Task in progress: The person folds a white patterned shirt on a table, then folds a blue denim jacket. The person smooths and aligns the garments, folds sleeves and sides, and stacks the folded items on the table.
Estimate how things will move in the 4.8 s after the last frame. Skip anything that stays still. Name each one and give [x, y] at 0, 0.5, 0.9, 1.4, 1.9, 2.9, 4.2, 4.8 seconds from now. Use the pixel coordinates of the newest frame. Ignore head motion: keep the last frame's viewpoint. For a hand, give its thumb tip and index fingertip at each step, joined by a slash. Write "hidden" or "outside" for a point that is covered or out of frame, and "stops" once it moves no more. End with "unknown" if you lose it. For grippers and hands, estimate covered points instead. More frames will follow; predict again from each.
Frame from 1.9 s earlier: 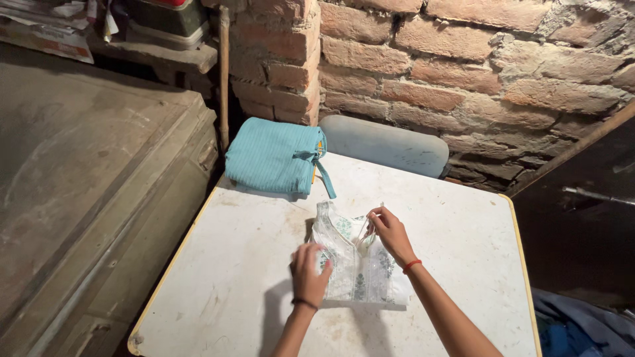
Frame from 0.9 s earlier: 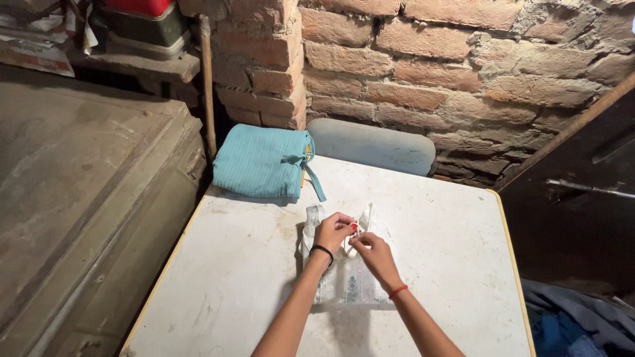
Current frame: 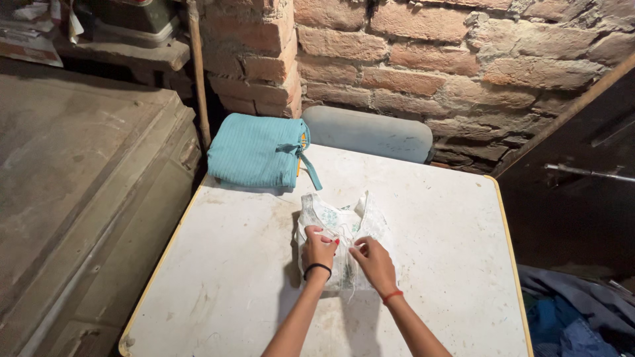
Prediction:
left hand: [337, 241]/[319, 231] [344, 254]/[339, 248] [318, 248]/[316, 247] [291, 255]/[286, 256] [388, 281]/[386, 273] [319, 239]/[317, 244] [345, 234]/[344, 228] [338, 231]/[335, 230]
right hand: [351, 251]/[357, 249] [349, 250]/[353, 251] [377, 233]/[381, 234] [397, 214]/[399, 213] [310, 214]/[302, 207] [366, 241]/[370, 241] [350, 227]/[345, 224] [350, 227]/[344, 228]

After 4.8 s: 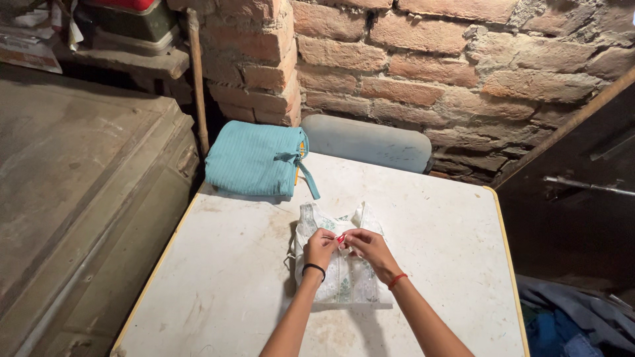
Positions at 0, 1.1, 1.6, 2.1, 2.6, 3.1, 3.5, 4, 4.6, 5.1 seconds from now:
white patterned shirt: [343, 262] [344, 261] [344, 261] [344, 261] [344, 259] [344, 263] [348, 262] [304, 219] [261, 151] [259, 152]
left hand: [338, 241]/[335, 239] [340, 241]/[337, 240] [335, 236]/[331, 235] [320, 237]/[320, 237] [347, 271]/[338, 242] [336, 262]/[321, 240] [311, 243]/[295, 246] [268, 202]/[264, 198] [218, 115]/[201, 106] [255, 150]/[247, 131]
right hand: [350, 238]/[344, 238] [353, 247]/[354, 248] [357, 252]/[361, 252] [370, 261]/[371, 262] [354, 268]/[361, 244] [377, 253]/[389, 237] [376, 248]/[393, 246] [334, 201]/[333, 204] [295, 135]/[307, 122] [260, 154]/[266, 133]

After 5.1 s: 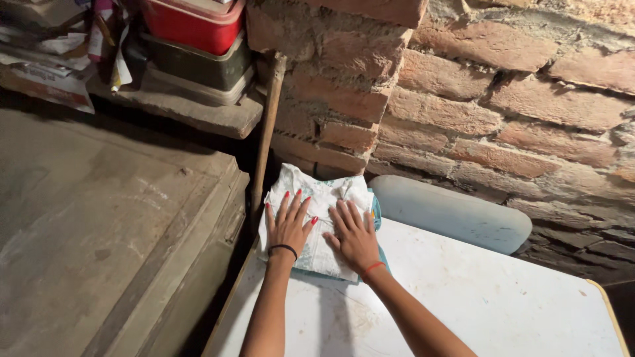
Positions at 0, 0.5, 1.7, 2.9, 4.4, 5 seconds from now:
white patterned shirt: [317, 223] [320, 223] [316, 225] [301, 226] stops
left hand: [314, 221]/[307, 197] [274, 226]/[261, 215] [253, 245]/[252, 245] [269, 254]/[247, 235] outside outside
right hand: [325, 234]/[333, 206] [374, 245]/[382, 229] [364, 273]/[363, 276] [383, 289]/[386, 263] outside outside

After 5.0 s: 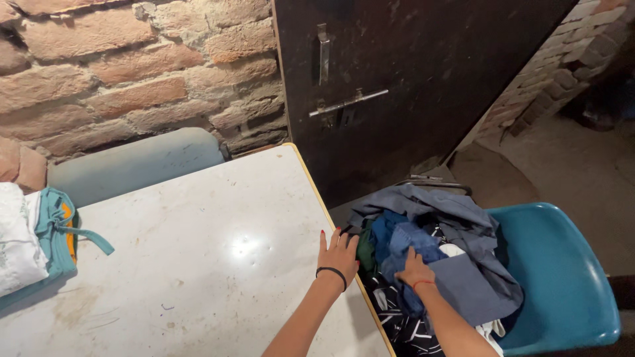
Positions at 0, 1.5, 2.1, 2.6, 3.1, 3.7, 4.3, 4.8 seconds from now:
blue denim jacket: [409, 250] [288, 180] [101, 218] [160, 215] [165, 148] [205, 229] [240, 252] [243, 253]
left hand: [357, 263]/[355, 236] [277, 198]/[285, 193] [26, 206]/[29, 182] [94, 191]/[114, 193] outside outside [108, 301]/[78, 297] [115, 295]/[99, 285]
right hand: [395, 275]/[412, 246] [330, 123]/[298, 122] [219, 171]/[221, 136] [187, 178]/[169, 176] [257, 77]/[264, 73] [282, 118]/[295, 130] [275, 285]/[276, 252] [280, 299]/[273, 279]

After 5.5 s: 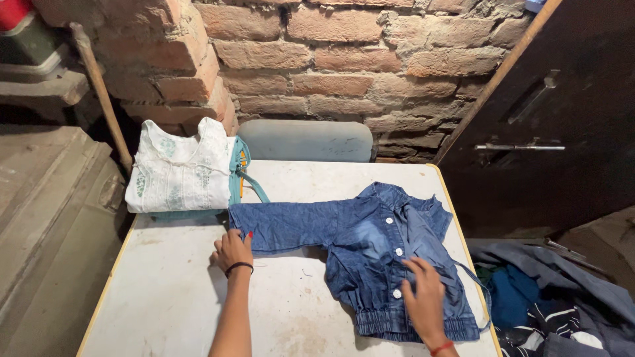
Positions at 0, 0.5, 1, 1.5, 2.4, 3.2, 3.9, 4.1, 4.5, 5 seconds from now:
blue denim jacket: [387, 256] [389, 256] [386, 255] [388, 256] [384, 258] [392, 261] [389, 269] [378, 262] [374, 271] [373, 271]
left hand: [249, 237]/[240, 234] [249, 243]/[241, 249] [245, 242]/[241, 223] [226, 253]/[223, 233] [400, 325]/[393, 302] [325, 290]/[322, 280] [314, 271]/[314, 262] [268, 261]/[279, 258] [204, 268]/[217, 264] [165, 270]/[135, 265]
right hand: [403, 283]/[406, 263] [329, 272]/[328, 244] [332, 276]/[330, 251] [331, 277]/[329, 252] [449, 303]/[469, 286] [474, 313]/[468, 294] [471, 313]/[468, 307] [472, 321]/[478, 312] [503, 325]/[509, 317] [500, 319]/[509, 298]

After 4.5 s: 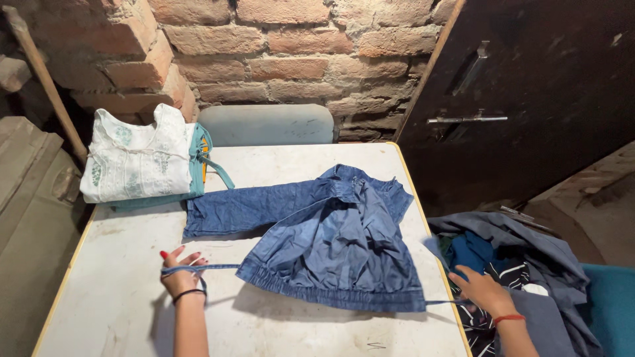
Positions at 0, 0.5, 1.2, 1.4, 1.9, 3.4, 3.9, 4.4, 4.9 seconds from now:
blue denim jacket: [335, 241] [333, 240] [337, 243] [339, 240] [328, 228] [318, 230] [320, 236] [328, 238] [326, 236]
left hand: [168, 252]/[182, 248] [125, 255]/[91, 251] [318, 214]/[316, 199] [292, 197]/[291, 194] [265, 187]/[256, 178] [349, 263]/[351, 244] [344, 270]/[342, 249] [340, 281]/[339, 247] [317, 253]/[309, 230]
right hand: [454, 278]/[461, 272] [453, 274]/[461, 256] [394, 224]/[388, 228] [399, 225]/[394, 219] [384, 216]/[390, 193] [391, 241]/[410, 236] [413, 208]/[425, 201] [442, 219]/[461, 214] [347, 241]/[346, 220]

